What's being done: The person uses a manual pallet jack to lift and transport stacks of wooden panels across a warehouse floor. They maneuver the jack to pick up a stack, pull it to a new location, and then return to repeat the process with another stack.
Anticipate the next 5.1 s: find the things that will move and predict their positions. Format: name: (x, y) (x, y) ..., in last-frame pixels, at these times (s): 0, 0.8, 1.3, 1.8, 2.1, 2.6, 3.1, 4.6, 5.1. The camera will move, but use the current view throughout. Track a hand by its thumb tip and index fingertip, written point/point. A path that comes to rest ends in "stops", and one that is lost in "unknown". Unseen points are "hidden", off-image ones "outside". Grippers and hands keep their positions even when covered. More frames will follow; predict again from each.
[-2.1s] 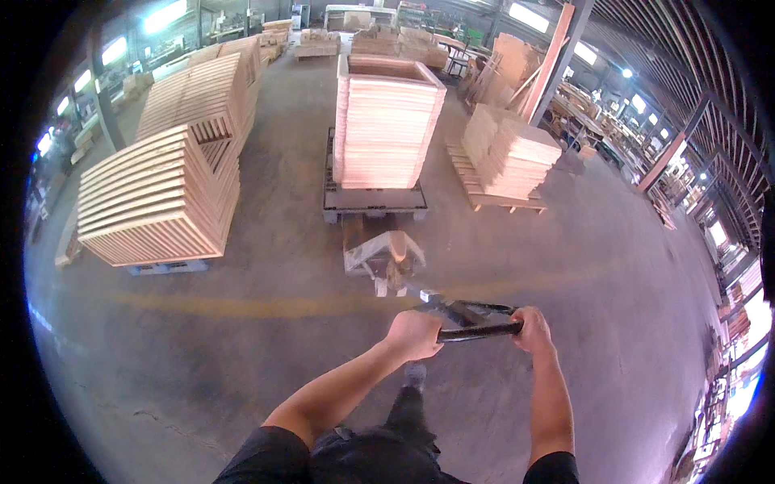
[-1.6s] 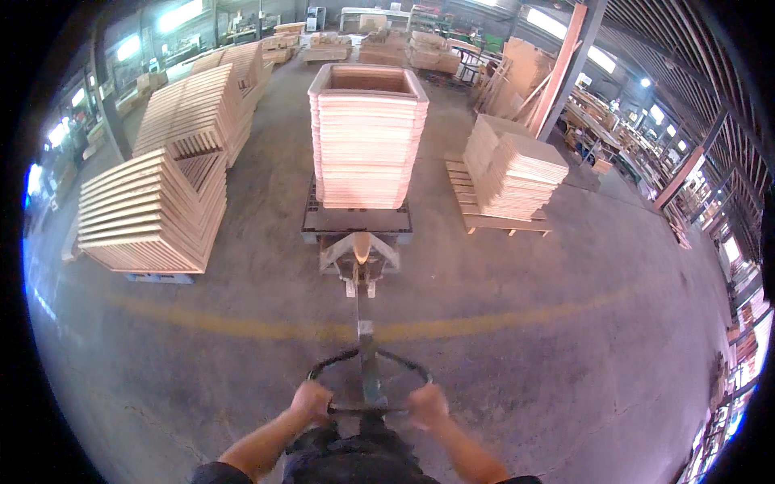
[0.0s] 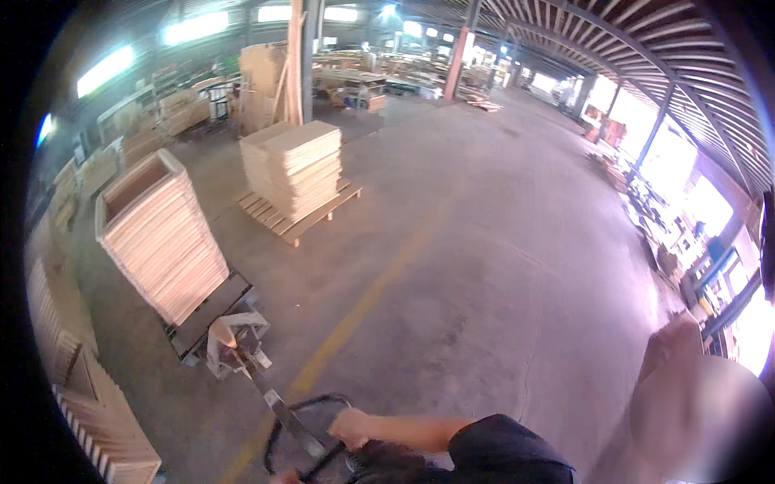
manual pallet jack with black loop handle: (245, 357) (241, 351) (225, 365) (234, 359) (227, 362) (232, 363) (227, 360) (237, 355) (224, 361)
left hand: outside (267, 437)/(255, 439) outside (316, 472)/(312, 470) (295, 460)/(284, 458) (337, 481)/(332, 479) (304, 457)/(299, 455) (341, 481)/(333, 480) (291, 454)/(285, 453)
right hand: (353, 442)/(346, 438) (315, 404)/(288, 383) (359, 447)/(352, 443) (362, 431)/(359, 424) (342, 419)/(337, 410) (379, 437)/(373, 434) (347, 418)/(341, 410) (377, 445)/(372, 438) (332, 412)/(322, 406)

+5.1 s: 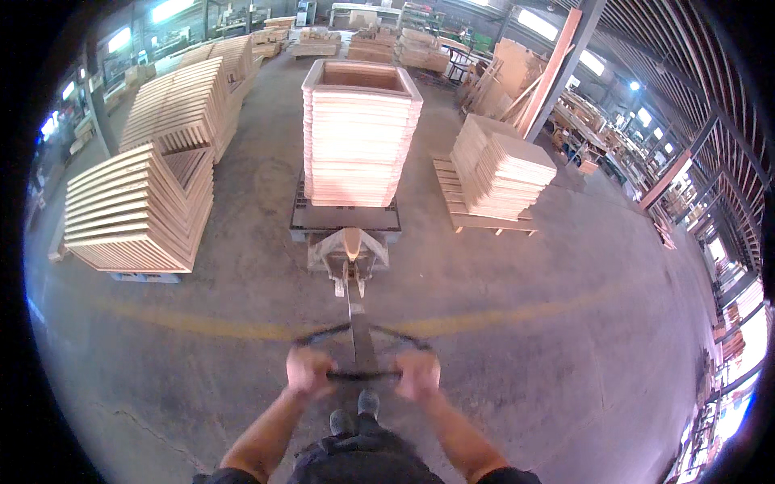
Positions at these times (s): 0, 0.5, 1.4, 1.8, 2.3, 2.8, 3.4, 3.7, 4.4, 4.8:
manual pallet jack with black loop handle: (352, 269) (344, 268) (344, 267) (339, 266) (345, 268) (349, 255) (357, 218) (357, 194) (352, 138) (354, 112)
tall stack of rectangular wooden frames on a dark pallet: (356, 145) (356, 145) (356, 145) (356, 145) (337, 146) (341, 143) (372, 112) (371, 96) (358, 65) (363, 56)
left hand: (330, 378)/(327, 373) (338, 368)/(328, 359) (339, 411)/(330, 403) (336, 390)/(326, 379) (330, 435)/(328, 433) (339, 425)/(335, 424) (349, 361)/(345, 362) (344, 322)/(343, 321) (349, 209)/(348, 207) (354, 160)/(353, 155)
right hand: (399, 377)/(396, 367) (393, 370)/(398, 358) (389, 415)/(394, 405) (391, 388)/(394, 378) (387, 430)/(389, 429) (390, 425)/(394, 424) (396, 366)/(397, 365) (392, 314)/(394, 314) (388, 215)/(387, 212) (386, 169)/(387, 166)

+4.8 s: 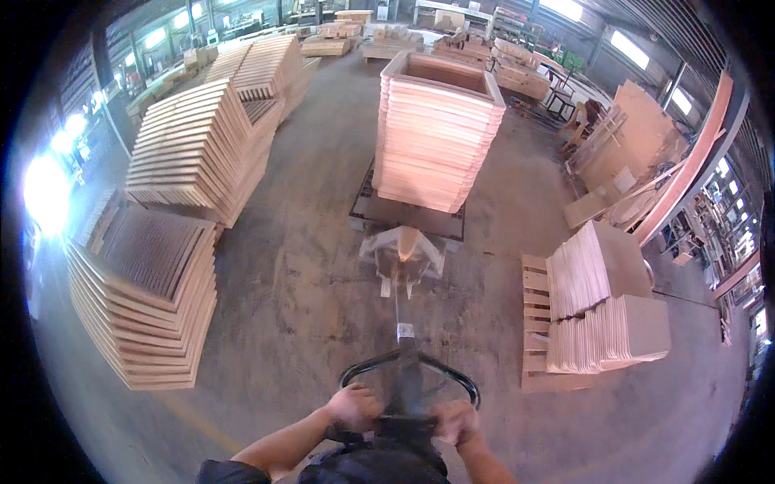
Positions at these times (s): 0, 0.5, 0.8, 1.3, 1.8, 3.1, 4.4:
manual pallet jack with black loop handle: (403, 269) (419, 216) (423, 192) (410, 155) (416, 132) (408, 98) (419, 157)
tall stack of rectangular wooden frames on a dark pallet: (431, 143) (444, 116) (444, 106) (432, 86) (432, 72) (441, 99) (441, 99)
left hand: (375, 423)/(375, 414) (351, 318)/(352, 309) (355, 266)/(355, 260) (376, 208)/(376, 204) (382, 178)/(384, 175) (401, 102)/(397, 99) (402, 262)/(398, 268)
right hand: (433, 428)/(437, 418) (415, 325)/(424, 319) (411, 274)/(424, 268) (428, 225)/(438, 221) (425, 194)/(433, 194) (445, 134)/(448, 132) (451, 181)/(457, 179)

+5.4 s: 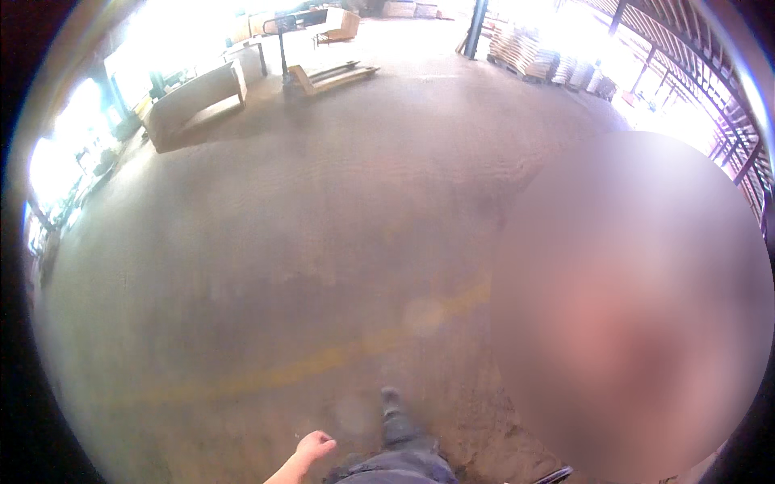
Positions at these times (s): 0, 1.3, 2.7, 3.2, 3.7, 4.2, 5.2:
manual pallet jack with black loop handle: (552, 477) (437, 151) (444, 54) (443, 45) (449, 40) (436, 34) hidden
left hand: (334, 445)/(330, 448) (341, 119)/(339, 121) (376, 68)/(375, 69) (393, 41)/(394, 42) (390, 47)/(389, 48) (394, 25)/(393, 26) (387, 16)/(386, 17)
right hand: outside (425, 124)/(422, 126) (445, 54)/(441, 55) (442, 46)/(439, 46) (450, 41)/(446, 41) (434, 35)/(431, 36) (412, 22)/(411, 23)

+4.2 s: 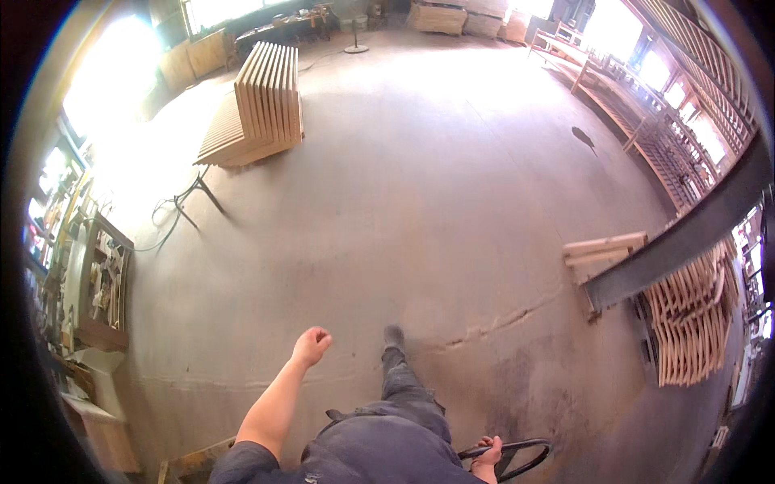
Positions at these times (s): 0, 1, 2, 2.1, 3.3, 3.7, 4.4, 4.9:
manual pallet jack with black loop handle: (509, 461) hidden hidden hidden (399, 39) (407, 30) (435, 15) (444, 12)
left hand: (329, 339)/(326, 340) (346, 117)/(344, 122) (340, 80)/(338, 85) (339, 77)/(337, 81) (406, 41)/(408, 42) (418, 33)/(420, 33) (450, 19)/(452, 18) (459, 14)/(460, 15)
right hand: (501, 438)/(489, 441) (439, 153)/(435, 159) (419, 79)/(419, 82) (418, 77)/(419, 80) (381, 36)/(374, 37) (396, 31)/(395, 30) (430, 16)/(429, 14) (438, 11)/(436, 9)

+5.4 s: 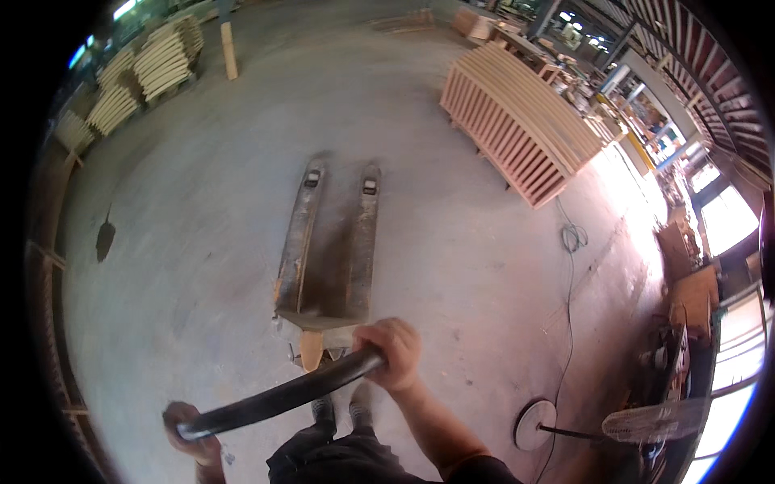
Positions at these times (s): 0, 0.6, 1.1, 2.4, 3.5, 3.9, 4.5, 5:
manual pallet jack with black loop handle: (318, 333) (215, 303) (135, 250) (209, 82) (332, 70) (384, 77) (403, 76) (398, 77)
left hand: (198, 417)/(185, 414) (169, 382)/(161, 383) (98, 270)/(93, 265) (213, 45)/(209, 49) (391, 49)/(391, 53) (425, 63)/(422, 64) (397, 53)/(387, 54) (401, 57)/(391, 57)
right hand: (357, 345)/(363, 334) (249, 208)/(246, 198) (173, 166)/(172, 157) (206, 71)/(212, 64) (332, 79)/(335, 79) (421, 112)/(425, 113) (452, 116)/(458, 111) (454, 120)/(460, 116)

